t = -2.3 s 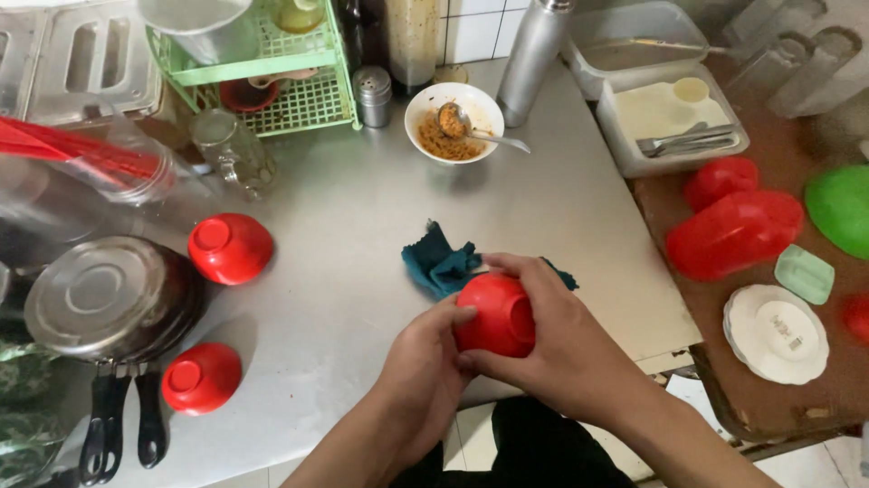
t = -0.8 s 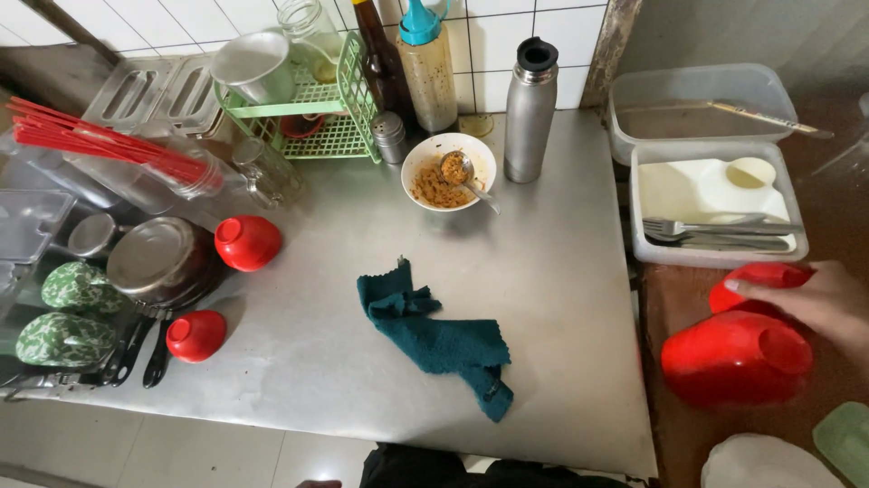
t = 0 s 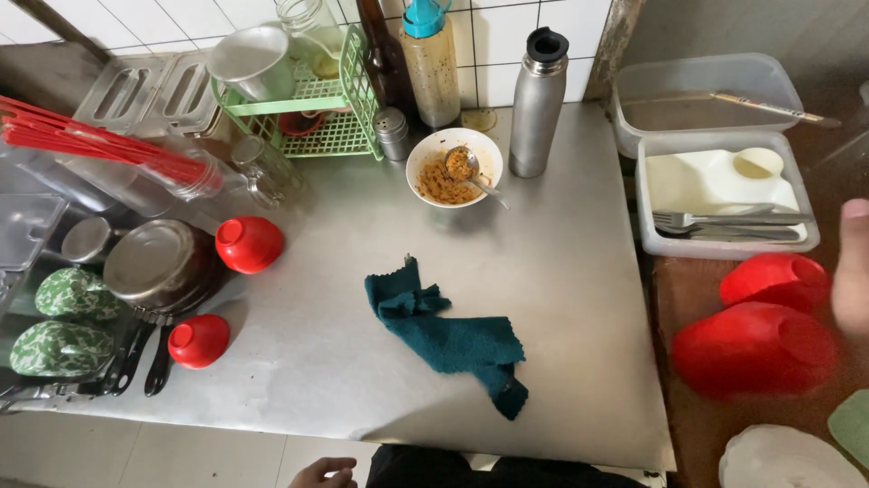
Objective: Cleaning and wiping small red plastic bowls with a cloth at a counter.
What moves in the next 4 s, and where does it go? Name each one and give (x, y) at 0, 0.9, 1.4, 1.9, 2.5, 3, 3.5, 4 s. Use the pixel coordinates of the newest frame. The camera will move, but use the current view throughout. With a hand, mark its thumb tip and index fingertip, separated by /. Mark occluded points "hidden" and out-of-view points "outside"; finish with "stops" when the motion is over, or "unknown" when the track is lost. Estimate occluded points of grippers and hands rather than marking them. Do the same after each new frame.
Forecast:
small red plastic bowl: (198, 340) (197, 346) (201, 344) (252, 307) (309, 315) (312, 306) (314, 313) (322, 340)
dark teal cloth: (445, 336) (458, 344) (479, 350) (480, 354) (387, 374) (374, 361) (382, 364) (378, 381)
left hand: (348, 463)/(351, 461) (200, 356)/(163, 333) (211, 362)/(169, 325) (232, 306)/(218, 287) (277, 283)/(315, 307) (275, 279)/(311, 288) (277, 286)/(310, 295) (290, 305)/(321, 318)

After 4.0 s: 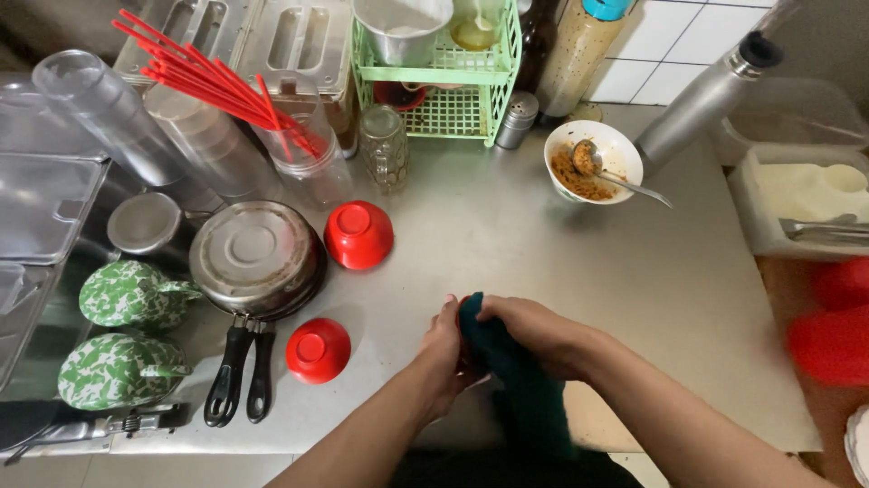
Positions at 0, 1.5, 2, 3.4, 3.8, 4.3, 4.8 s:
small red plastic bowl: (464, 333) (614, 234) (664, 195) (502, 251) (533, 232) stops
dark teal cloth: (520, 373) (629, 298) (683, 262) (520, 302) (559, 311) (586, 309) (586, 307)
left hand: (449, 296)/(465, 309) (666, 217)/(648, 235) (706, 134)/(734, 147) (494, 207)/(540, 225) (527, 225)/(551, 251) (524, 203)/(548, 240) (521, 193)/(550, 228)
right hand: (475, 328)/(468, 345) (680, 275)/(667, 264) (756, 176)/(735, 167) (527, 293)/(523, 273) (542, 257)/(545, 258) (550, 248)/(550, 244) (542, 243)/(544, 245)

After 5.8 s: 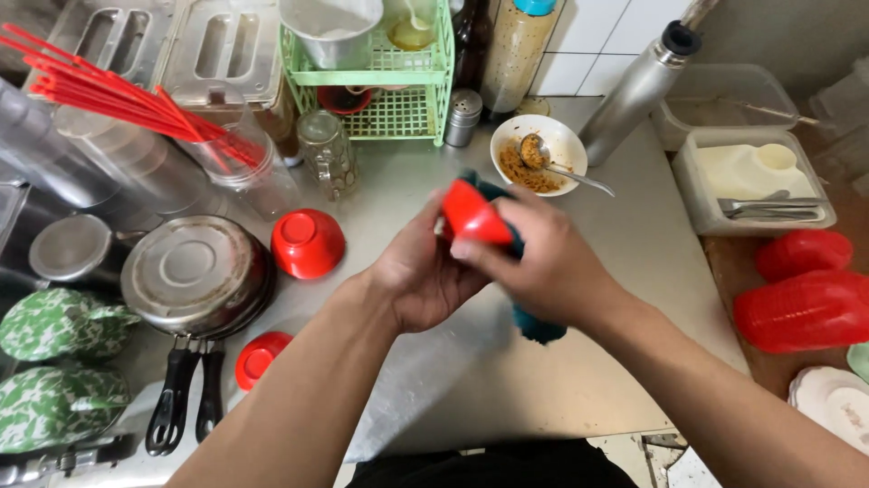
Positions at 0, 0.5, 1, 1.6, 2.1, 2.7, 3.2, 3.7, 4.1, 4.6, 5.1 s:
small red plastic bowl: (474, 217) (465, 214) (454, 212) (469, 214) (476, 203) (478, 193) (463, 203) (466, 211) (466, 189) (444, 185) (460, 215)
dark teal cloth: (530, 309) (500, 300) (484, 279) (500, 285) (498, 276) (539, 264) (532, 253) (530, 246) (509, 250) (502, 213) (488, 187)
left hand: (457, 197)/(504, 226) (432, 182)/(487, 213) (424, 177)/(457, 201) (438, 189)/(466, 176) (448, 180)/(467, 186) (450, 176)/(459, 179) (437, 154)/(478, 178) (399, 136)/(481, 182) (436, 157)/(470, 162) (446, 169)/(464, 165) (432, 173)/(473, 181)
right hand: (466, 240)/(487, 230) (455, 230)/(465, 227) (469, 189)/(457, 205) (496, 175)/(480, 203) (496, 164)/(479, 197) (513, 158)/(509, 195) (485, 179)/(496, 191) (472, 189)/(477, 191) (505, 159)/(494, 177) (485, 208)/(491, 212) (476, 181)/(475, 176)

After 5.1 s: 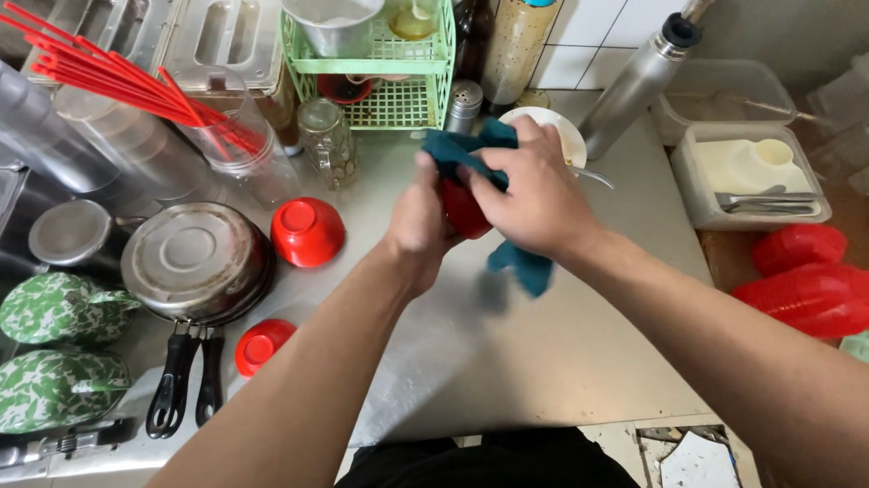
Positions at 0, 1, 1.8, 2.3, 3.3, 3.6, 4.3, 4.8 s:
small red plastic bowl: (463, 205) (475, 202) (469, 220) (466, 223) (532, 187) (521, 212) (513, 181) (503, 197)
dark teal cloth: (492, 176) (525, 253) (519, 204) (523, 280) (529, 268) (546, 283) (559, 259) (516, 288)
left hand: (436, 162)/(476, 172) (444, 176)/(469, 172) (450, 191)/(466, 186) (447, 199)/(460, 192) (520, 233)/(530, 201) (516, 161)/(533, 194) (485, 157)/(512, 157) (486, 173)/(492, 165)
right hand: (480, 170)/(478, 166) (510, 172)/(508, 196) (496, 204)/(503, 192) (491, 202)/(500, 199) (544, 173)/(500, 189) (501, 246)/(522, 188) (545, 179)/(524, 185) (535, 172)/(505, 201)

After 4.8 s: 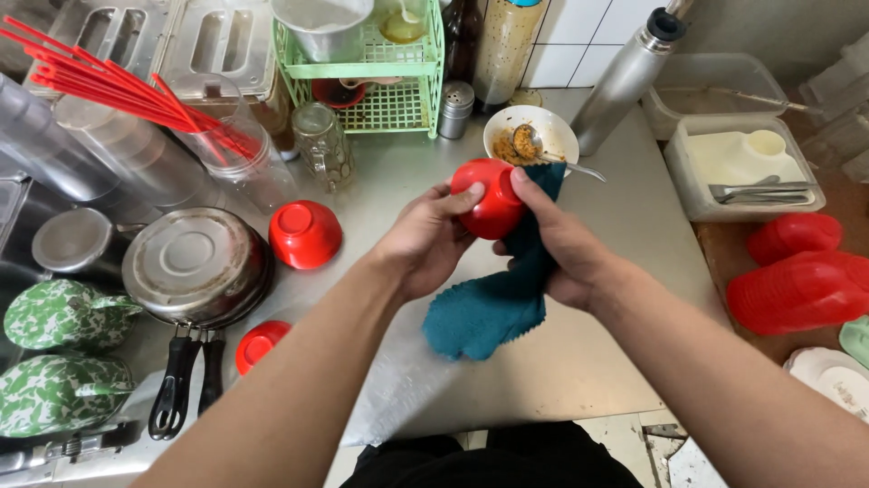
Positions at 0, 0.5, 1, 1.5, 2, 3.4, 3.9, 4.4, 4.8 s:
small red plastic bowl: (487, 198) (481, 207) (498, 198) (465, 213) (467, 221) (451, 230) (453, 241) (457, 240) (463, 232)
dark teal cloth: (505, 287) (492, 284) (524, 280) (535, 284) (509, 294) (495, 296) stops
left hand: (469, 176)/(476, 167) (466, 180)/(483, 189) (466, 194)/(468, 196) (429, 175)/(473, 189) (443, 187)/(482, 201) (454, 198)/(460, 220) (451, 212)/(468, 234) (445, 197)/(469, 239) (471, 220)/(440, 205)
right hand: (517, 173)/(491, 202) (509, 177)/(486, 205) (492, 190)/(503, 199) (500, 213)/(499, 218) (469, 222)/(469, 230) (467, 208)/(457, 228) (455, 234)/(452, 240) (455, 239)/(458, 242) (460, 225)/(461, 235)

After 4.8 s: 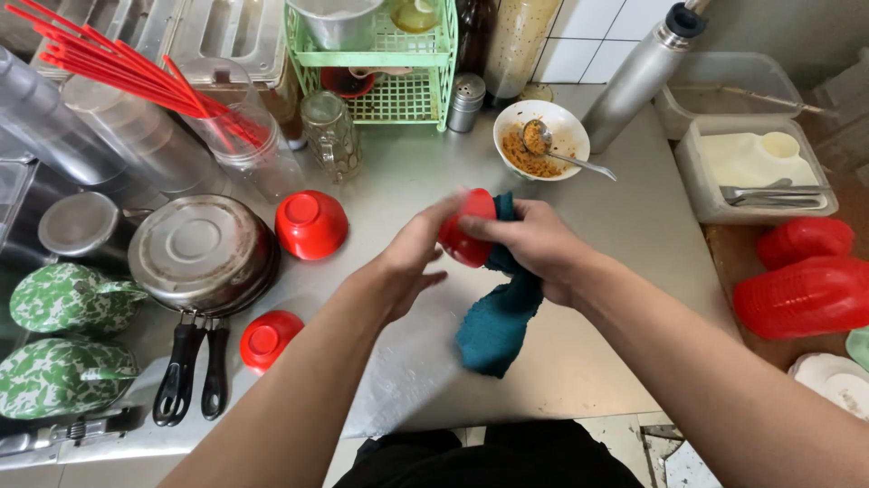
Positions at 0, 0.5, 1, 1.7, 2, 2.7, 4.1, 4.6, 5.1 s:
small red plastic bowl: (468, 228) (471, 237) (467, 231) (487, 195) (511, 224) (538, 183) (767, 244) (762, 245) (810, 238)
dark teal cloth: (502, 298) (503, 297) (499, 295) (503, 276) (520, 293) (509, 258) (577, 236) (586, 234) (601, 217)
left hand: (478, 216)/(446, 200) (468, 233)/(462, 208) (475, 234)/(455, 183) (478, 210)/(478, 214) (535, 280)/(488, 236) (515, 234)/(518, 182) (580, 217)/(562, 186) (591, 212)/(568, 183) (596, 199)/(574, 163)
right hand: (466, 221)/(467, 231) (475, 219)/(474, 234) (486, 205)/(472, 226) (530, 179)/(487, 196) (550, 208)/(516, 217) (524, 175)/(547, 167) (761, 244)/(785, 229) (750, 245)/(780, 242) (853, 158)/(848, 171)

